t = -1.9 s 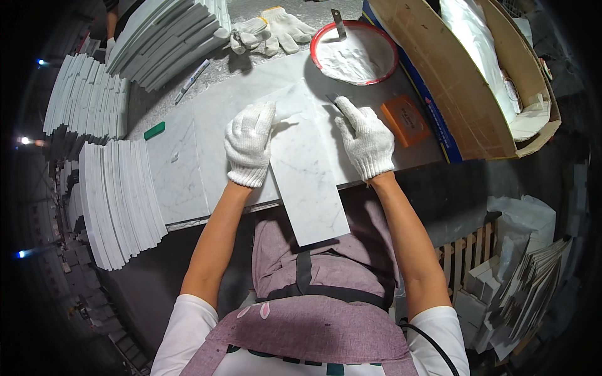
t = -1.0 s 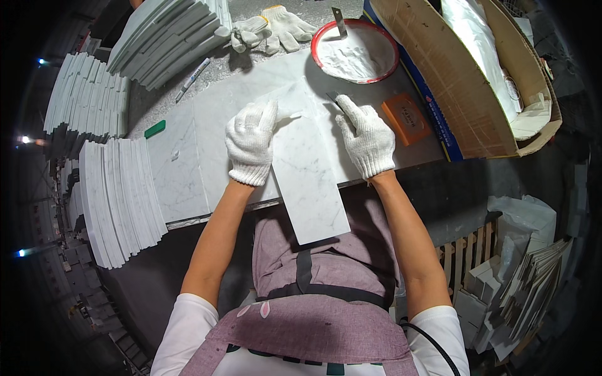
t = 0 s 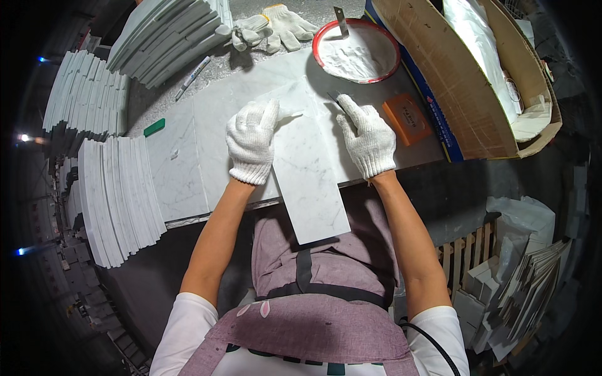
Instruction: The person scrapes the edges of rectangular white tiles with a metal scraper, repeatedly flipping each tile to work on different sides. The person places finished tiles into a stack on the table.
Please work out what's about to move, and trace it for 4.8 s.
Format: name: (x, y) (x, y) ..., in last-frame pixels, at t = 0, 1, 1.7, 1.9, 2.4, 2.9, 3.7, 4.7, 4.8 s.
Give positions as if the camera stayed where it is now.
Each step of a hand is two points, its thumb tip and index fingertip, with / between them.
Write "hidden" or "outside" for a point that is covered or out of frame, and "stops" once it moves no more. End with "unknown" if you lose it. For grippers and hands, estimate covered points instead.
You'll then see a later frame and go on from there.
metal scraper blade: (334, 96) (334, 96) (335, 96) (335, 95) (341, 95) (352, 95) (349, 94) stops
small translucent glue bottle: (281, 116) (281, 115) (282, 115) (281, 115) (218, 115) (212, 120) stops
left hand: (271, 122)/(274, 101) (272, 123)/(275, 101) (275, 122)/(276, 101) (273, 122)/(275, 101) (230, 117)/(212, 109) (229, 117)/(211, 112) (232, 123)/(199, 123) (312, 97)/(295, 70) (307, 100)/(289, 73)
right hand: (340, 118)/(341, 99) (340, 118)/(341, 99) (341, 118)/(342, 99) (340, 118)/(341, 99) (345, 117)/(346, 97) (360, 113)/(360, 96) (352, 113)/(355, 94) stops

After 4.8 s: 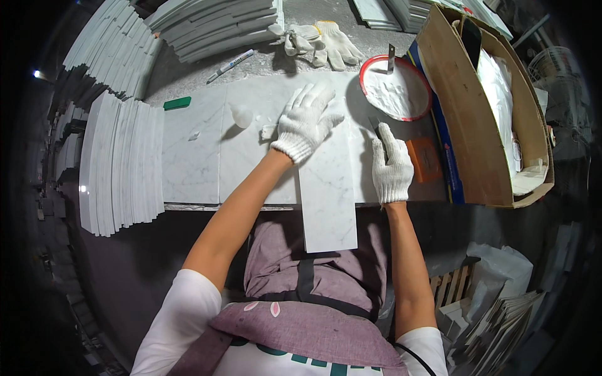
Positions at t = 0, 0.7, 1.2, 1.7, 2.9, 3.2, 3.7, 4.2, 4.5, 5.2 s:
metal scraper blade: (374, 123) (392, 125) (383, 175) (352, 169) (344, 124) (341, 124) (338, 122) (336, 123) (334, 128) (333, 140)
left hand: (340, 120)/(329, 90) (351, 170)/(333, 143) (314, 181)/(304, 158) (319, 182)/(307, 164) (334, 198)/(337, 176) stops
right hand: (375, 141)/(381, 125) (385, 143)/(398, 119) (382, 190)/(379, 186) (358, 187)/(360, 183) (362, 138)/(362, 125) (359, 137)/(356, 126) (359, 137)/(354, 125) (355, 138)/(351, 125) (355, 141)/(349, 129) (357, 147)/(349, 134)

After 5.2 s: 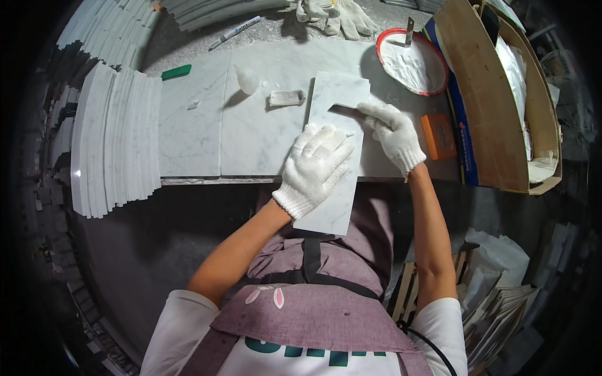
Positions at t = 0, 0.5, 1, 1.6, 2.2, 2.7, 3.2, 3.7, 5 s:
metal scraper blade: (345, 111) (429, 131) (432, 168) (411, 136) (384, 101) (361, 93) (356, 91) (352, 93) (395, 103)
left hand: (345, 169)/(349, 147) (363, 138)/(361, 117) (324, 112)/(346, 99) (339, 178)/(342, 163) (337, 177)/(343, 163) (334, 178)/(341, 164) (333, 178)/(339, 164) (331, 178)/(339, 165) (336, 172)/(343, 158)
right hand: (370, 120)/(361, 106) (422, 163)/(423, 140) (424, 176)/(423, 165) (411, 164)/(412, 149) (391, 125)/(397, 114) (375, 112)/(377, 101) (374, 108)/(375, 97) (373, 108)/(371, 96) (407, 128)/(406, 114)

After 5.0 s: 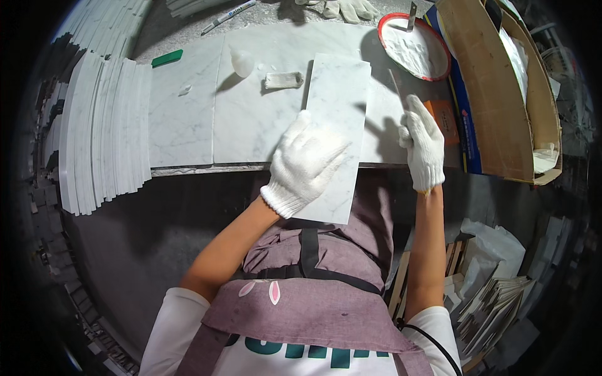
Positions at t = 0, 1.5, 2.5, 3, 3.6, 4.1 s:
metal scraper blade: (396, 87) (341, 108) (406, 112) (399, 113) (399, 111) (405, 109)
small rolled gray-white pad: (283, 81) (283, 81) (285, 82) (366, 93) (372, 118) (314, 128)
left hand: (337, 158)/(344, 142) (333, 192)/(334, 168) (270, 93)/(269, 86) (338, 101)/(351, 97) (354, 117)/(367, 112) (294, 152)/(304, 138)
right hand: (409, 113)/(407, 100) (362, 122)/(361, 113) (405, 125)/(409, 113) (403, 125)/(405, 115) (401, 124)/(405, 114) (404, 124)/(409, 112)

